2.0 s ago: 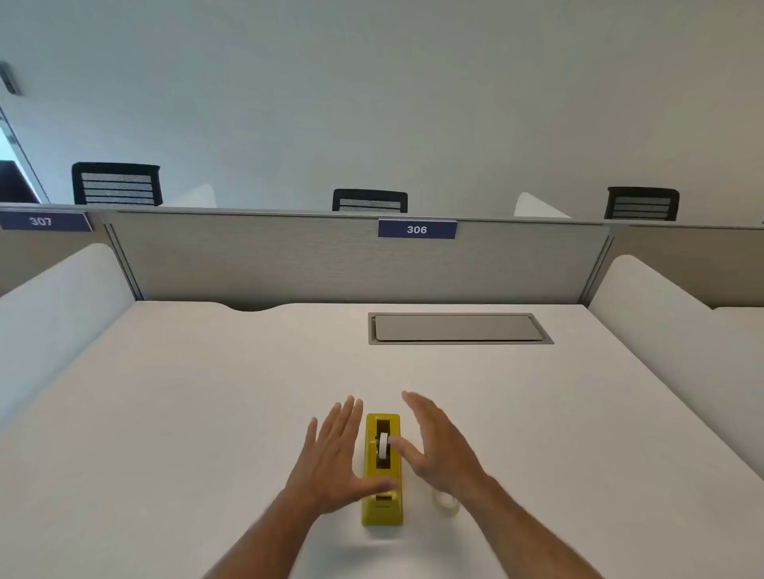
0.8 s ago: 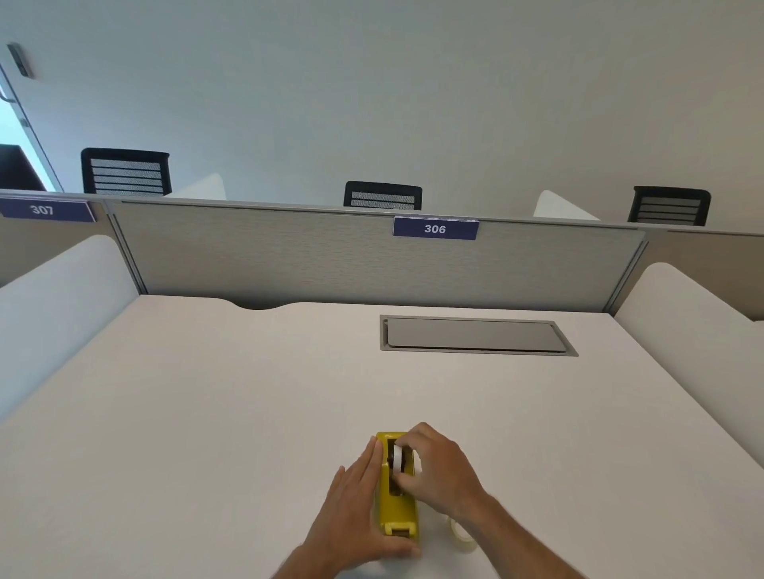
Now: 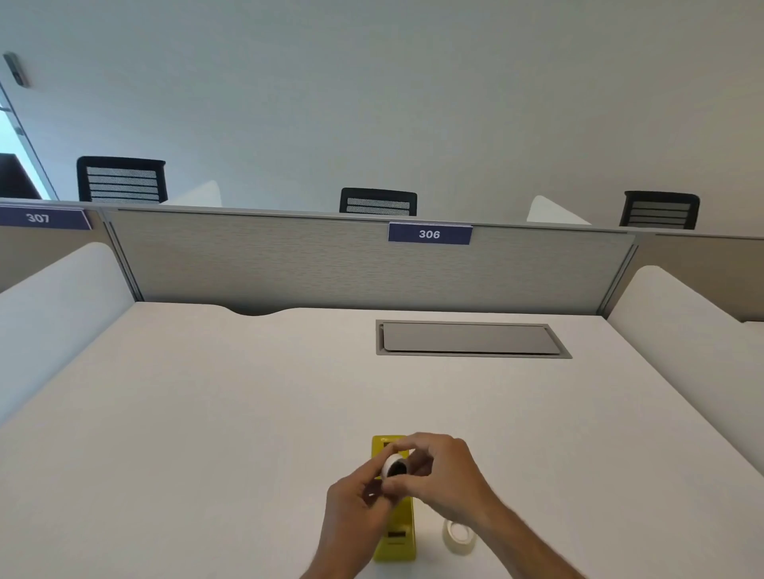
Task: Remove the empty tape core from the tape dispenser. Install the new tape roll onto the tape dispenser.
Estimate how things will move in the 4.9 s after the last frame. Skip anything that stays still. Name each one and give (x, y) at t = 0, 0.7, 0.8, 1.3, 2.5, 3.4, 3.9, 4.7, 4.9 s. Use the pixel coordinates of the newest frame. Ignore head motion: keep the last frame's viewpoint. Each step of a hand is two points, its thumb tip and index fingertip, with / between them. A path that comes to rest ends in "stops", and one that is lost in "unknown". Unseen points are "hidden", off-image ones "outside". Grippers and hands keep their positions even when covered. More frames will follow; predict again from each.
empty white tape core: (395, 468) (409, 481) (409, 482) (445, 469) hidden hidden hidden hidden hidden
roll of clear tape: (460, 536) (460, 536) (460, 536) (460, 536) (449, 512) (426, 481) (426, 483) (401, 464) (400, 460)
black dispenser spindle: (399, 469) (409, 482) (410, 483) (396, 472) (403, 476) (415, 481) (415, 482) (395, 463) (393, 458)
left hand: (392, 492)/(395, 448) (405, 495)/(411, 459) (407, 495)/(413, 462) (399, 492)/(394, 460) (402, 490)/(409, 462) (415, 494)/(424, 460) (414, 492)/(430, 467) (392, 480)/(402, 450) (398, 494)/(377, 432)
right hand: (384, 487)/(387, 454) (404, 483)/(400, 471) (405, 481)/(401, 472) (451, 469)/(444, 465) (434, 524)/(443, 500) (423, 500)/(418, 465) (421, 499)/(417, 466) (394, 490)/(398, 450) (395, 482)/(396, 445)

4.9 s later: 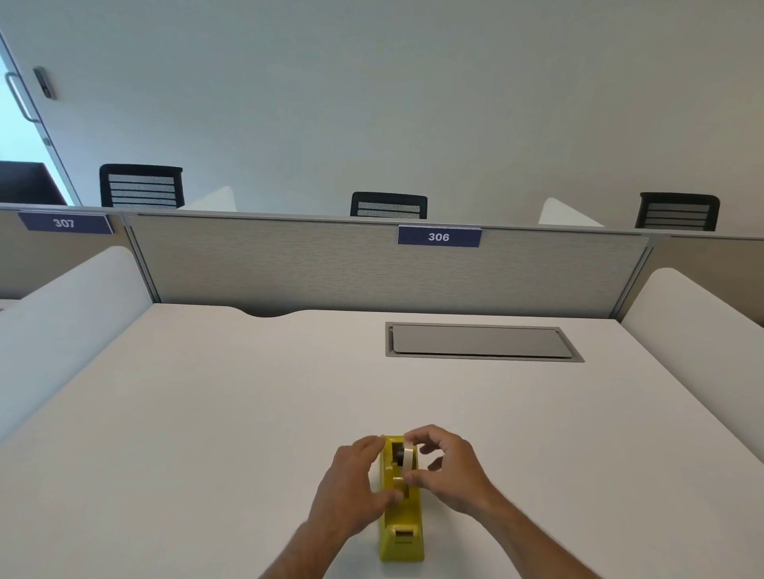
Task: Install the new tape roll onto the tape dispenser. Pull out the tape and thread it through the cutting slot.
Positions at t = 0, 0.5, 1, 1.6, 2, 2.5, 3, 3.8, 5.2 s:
roll of clear tape: (408, 460) (403, 464) (404, 465) (402, 471) stops
black dispenser spindle: (401, 457) (397, 463) (398, 465) (396, 476) stops
left hand: (406, 494)/(386, 432) (411, 506)/(382, 430) (410, 504)/(381, 432) (409, 505)/(382, 432) (402, 497)/(389, 442) (405, 490)/(397, 448) (407, 489)/(400, 455) (409, 483)/(402, 456) (412, 484)/(401, 450)
right hand: (403, 481)/(404, 445) (400, 485)/(396, 447) (400, 485)/(397, 444) (399, 488)/(396, 447) (401, 488)/(394, 452) (404, 470)/(393, 464) (397, 474)/(391, 463) (403, 465)/(398, 469) (400, 467)/(393, 461)

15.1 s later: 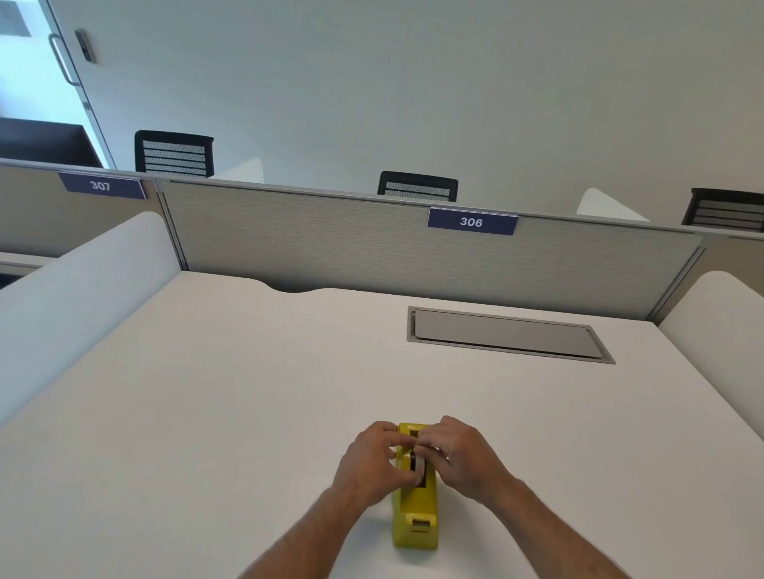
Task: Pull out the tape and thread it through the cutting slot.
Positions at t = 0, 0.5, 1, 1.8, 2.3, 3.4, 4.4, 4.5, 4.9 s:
left hand: (425, 480)/(419, 440) (425, 482)/(420, 440) (425, 482)/(419, 442) (426, 476)/(420, 441) (426, 480)/(421, 436) (420, 503)/(407, 430) (414, 500)/(407, 430) stops
right hand: (417, 447)/(418, 451) (417, 449)/(416, 449) (418, 451)/(414, 453) (417, 454)/(422, 455) (417, 438)/(421, 444) (422, 466)/(427, 468) (420, 503)/(426, 513) (420, 510)/(427, 517) (417, 529)/(423, 528)

